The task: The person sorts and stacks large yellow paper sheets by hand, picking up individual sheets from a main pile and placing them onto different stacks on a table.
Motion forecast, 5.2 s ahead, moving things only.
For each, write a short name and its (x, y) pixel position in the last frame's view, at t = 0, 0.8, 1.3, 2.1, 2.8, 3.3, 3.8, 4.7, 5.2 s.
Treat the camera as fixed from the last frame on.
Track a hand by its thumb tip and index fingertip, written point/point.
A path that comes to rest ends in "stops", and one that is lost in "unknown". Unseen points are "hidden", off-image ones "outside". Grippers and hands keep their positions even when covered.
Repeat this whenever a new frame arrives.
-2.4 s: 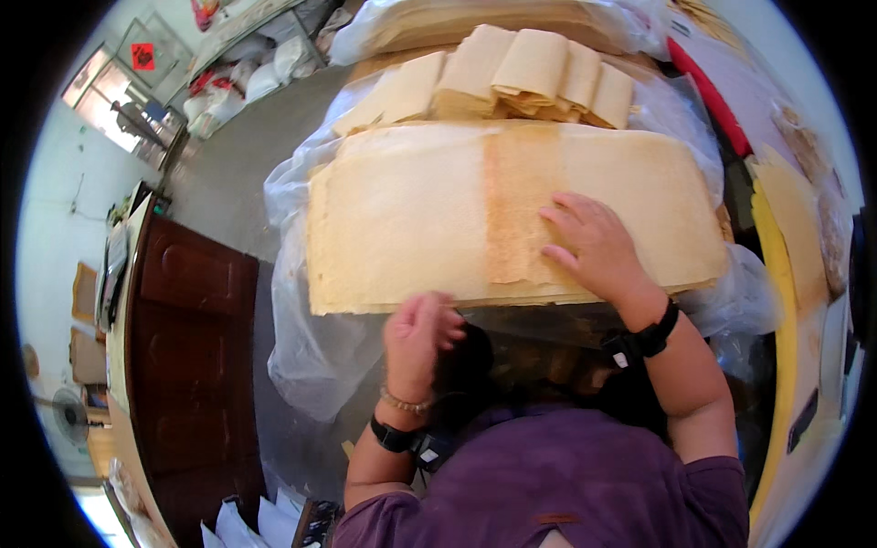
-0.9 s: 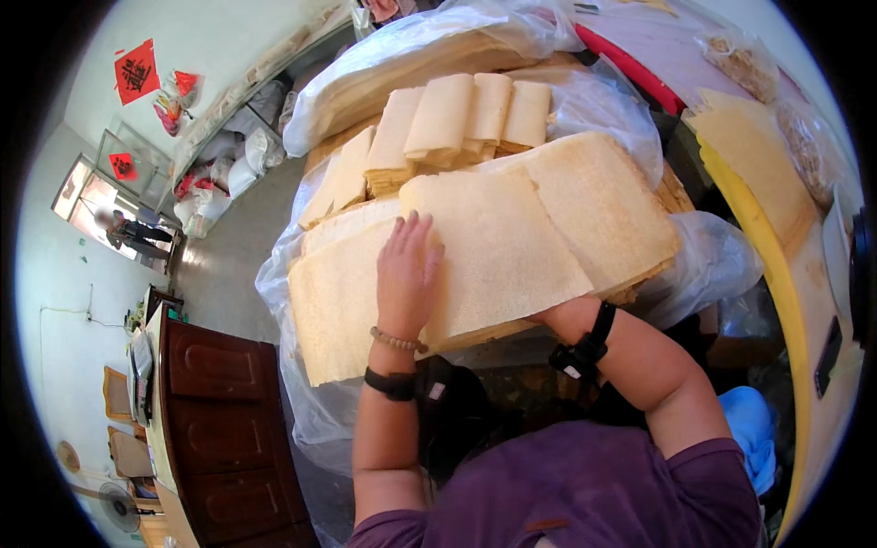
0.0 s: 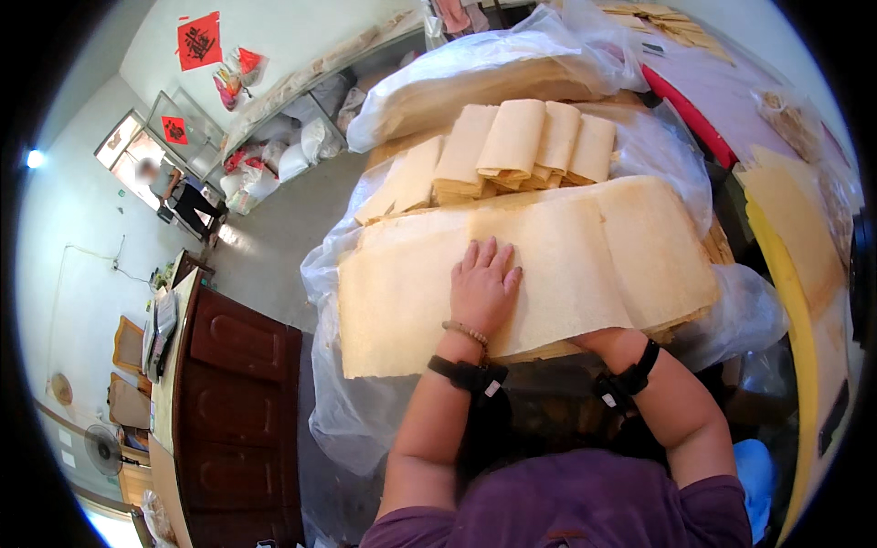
long yellow paper sheet: (537, 271) (553, 277) (540, 270) (521, 300) (470, 273) (469, 274) (488, 317) (492, 304) (485, 301)
left hand: (516, 269)/(508, 244) (516, 268)/(510, 243) (492, 284)/(494, 271) (531, 370)/(557, 338) (447, 305)/(449, 295) (480, 350)/(483, 315) (419, 354)/(432, 346) (514, 337)/(496, 292) (473, 343)/(468, 299)
right hand: (546, 299)/(542, 266) (622, 267)/(618, 250) (571, 317)/(570, 304) (593, 395)/(584, 392) (512, 322)/(504, 286) (518, 320)/(506, 280) (583, 326)/(566, 318) (553, 286)/(564, 278) (514, 308)/(506, 273)

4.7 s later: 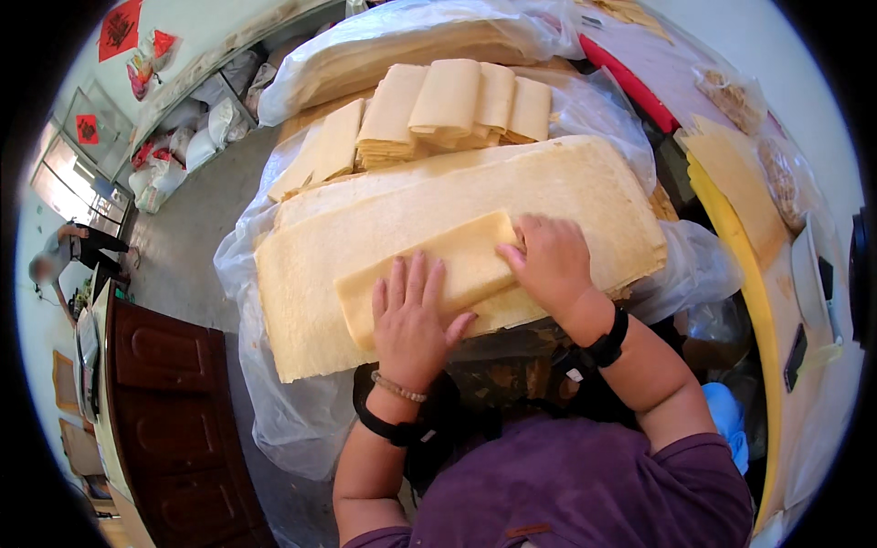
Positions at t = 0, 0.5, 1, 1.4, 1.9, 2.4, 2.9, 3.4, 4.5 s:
long yellow paper sheet: (438, 274) (430, 272) (320, 91) (342, 129) stops
long yellow paper sheet: (459, 199) (459, 199) (459, 199) (459, 199) (459, 199) (551, 224) (574, 223) (528, 214) (504, 218)
left hand: (466, 309)/(441, 260) (418, 320)/(409, 271) (309, 150)/(303, 131) (333, 153)/(328, 137) (592, 285)/(600, 258) (572, 244)/(569, 238) (580, 239)/(574, 236) (559, 215)/(556, 211) (538, 242)/(545, 229)
right hand: (504, 249)/(514, 240) (462, 277)/(449, 239) (567, 242)/(567, 206) (558, 240)/(558, 205) (666, 272)/(650, 263) (644, 297)/(638, 287) (605, 302)/(606, 292) (599, 273)/(602, 254) (583, 169)/(549, 160)

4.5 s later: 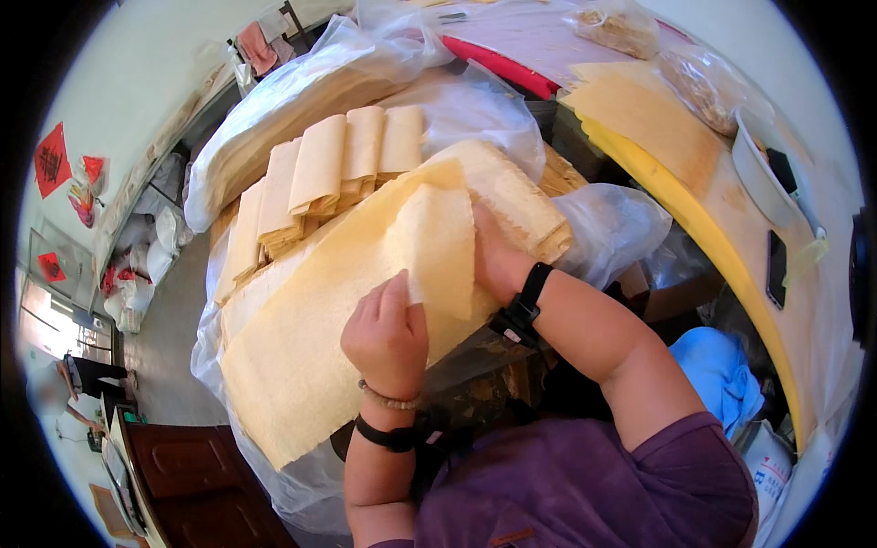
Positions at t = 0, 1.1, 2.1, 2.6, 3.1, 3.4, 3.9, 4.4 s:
long yellow paper sheet: (349, 288) (273, 324) (314, 274) (528, 207) (411, 190) (399, 185) (378, 267) (379, 269)
left hand: (404, 288)/(404, 275) (388, 330)/(361, 309) (259, 340)/(276, 314) (313, 346)/(335, 335) (506, 313)/(537, 296) (400, 386)/(390, 358) (258, 388)/(244, 379) (254, 391)/(241, 385)
right hand: (451, 185)/(416, 192) (350, 186)/(340, 205) outside outside outside outside (573, 192)/(576, 194) (639, 132)/(645, 134)

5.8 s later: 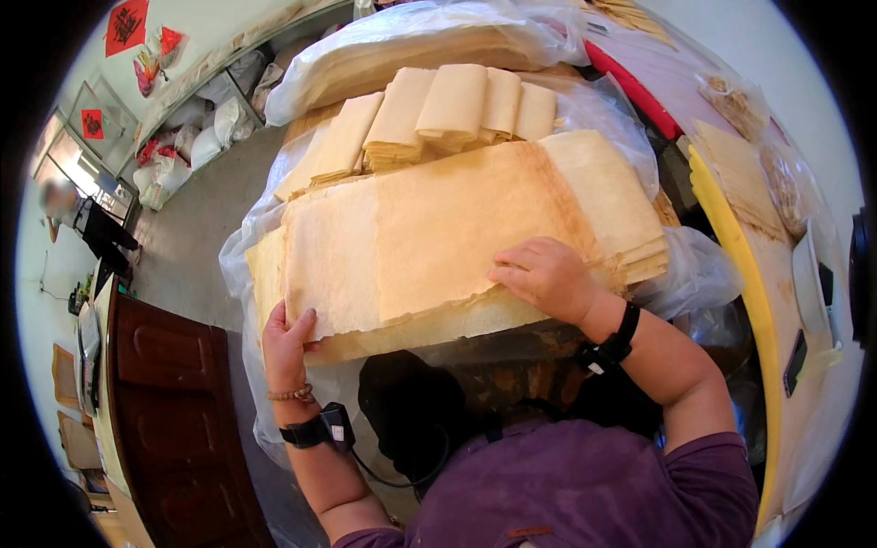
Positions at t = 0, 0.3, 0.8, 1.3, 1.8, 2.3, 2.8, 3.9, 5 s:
long yellow paper sheet: (432, 247) (437, 239) (426, 242) (466, 158) (525, 182) (516, 203) (515, 205) (497, 209) (466, 264)
short yellow paper sheet: (480, 226) (481, 222) (481, 225) (537, 174) hidden hidden hidden hidden hidden
left hand: (311, 311)/(304, 294) (296, 308)/(293, 295) (296, 302)/(296, 294) (483, 219)/(481, 205) (584, 215)/(577, 194) (490, 219)/(486, 192) (493, 222)/(492, 197) (439, 205)/(414, 191) (489, 338)/(512, 303)
right hand: (512, 286)/(499, 275) (508, 274)/(495, 248) (503, 266)/(491, 232) (500, 265)/(493, 230) (496, 251)/(488, 222) (491, 267)/(486, 245) (514, 264)/(505, 259) (526, 234)/(519, 210) (549, 356)/(539, 358)

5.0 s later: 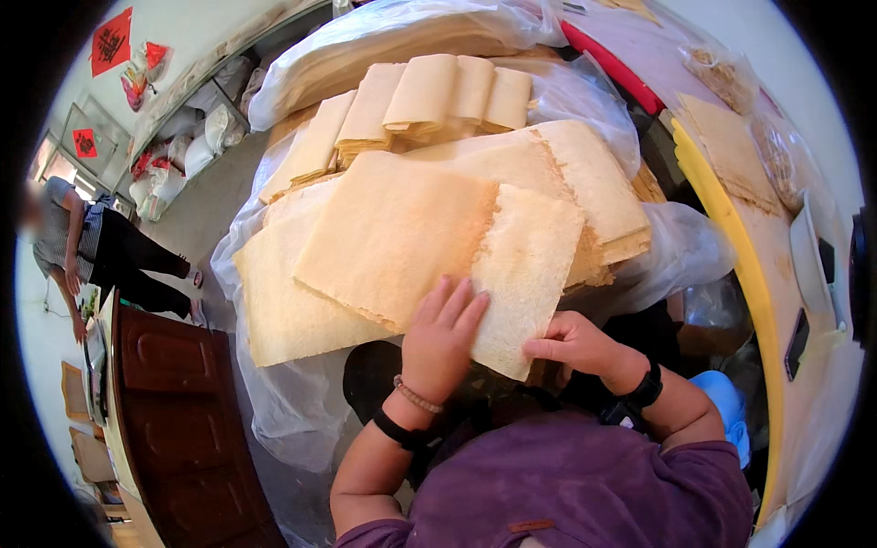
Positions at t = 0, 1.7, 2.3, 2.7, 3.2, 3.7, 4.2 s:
long yellow paper sheet: (438, 253) (374, 247) (395, 260) (397, 249) (399, 241) (399, 235) (409, 222)
left hand: (466, 326)/(486, 291) (351, 326)/(360, 296) (321, 286)/(323, 290) (437, 293)/(409, 244) (382, 260)/(370, 219) (389, 253)/(385, 217) (361, 256)/(360, 237)
right hand: (526, 344)/(518, 345) (464, 256)/(425, 219) (465, 227)/(482, 232) (467, 226)/(485, 231) (434, 256)/(419, 224) (426, 268)/(419, 222) (477, 224)/(459, 201)

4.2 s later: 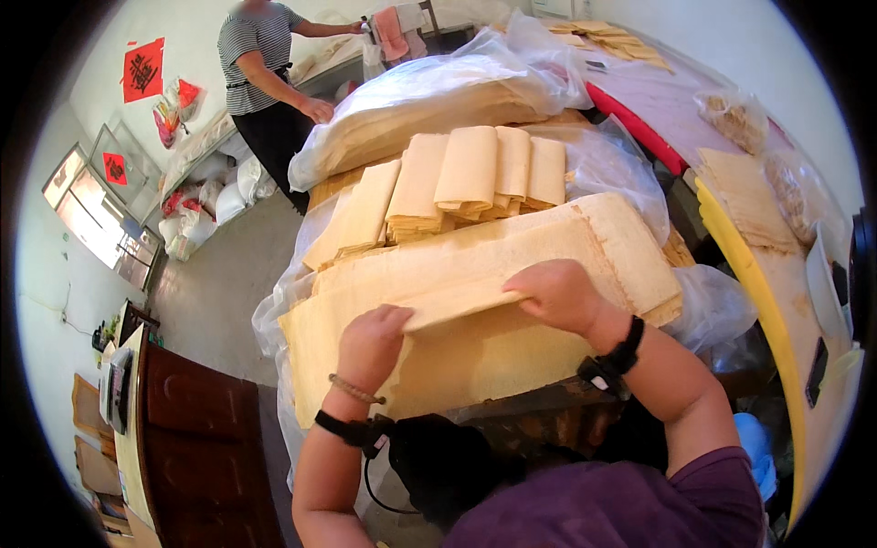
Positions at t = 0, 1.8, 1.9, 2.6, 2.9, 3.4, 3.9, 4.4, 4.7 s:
long yellow paper sheet: (459, 299) (425, 171) stops
long yellow paper sheet: (473, 329) (500, 306) (489, 308) (492, 292) (489, 301) (542, 294) stops
short yellow paper sheet: (747, 199) (747, 199) (747, 199) (747, 199) (747, 199) (747, 199) (748, 199) (757, 191) (769, 174)
left hand: (413, 330)/(412, 311) (544, 301)/(547, 301) (548, 305)/(551, 301) (430, 362)/(413, 336) (361, 379)/(328, 359) (327, 389)/(299, 375) (293, 396)/(290, 385) (351, 388)/(345, 371) (396, 373)/(392, 355)
right hand: (524, 300)/(508, 279) (626, 360)/(604, 355) (624, 357)/(601, 351) (653, 244)/(641, 249) (635, 275)/(628, 270) (736, 242)/(739, 236) (727, 237)/(731, 227) (764, 225)/(760, 222) (798, 210)/(800, 208)

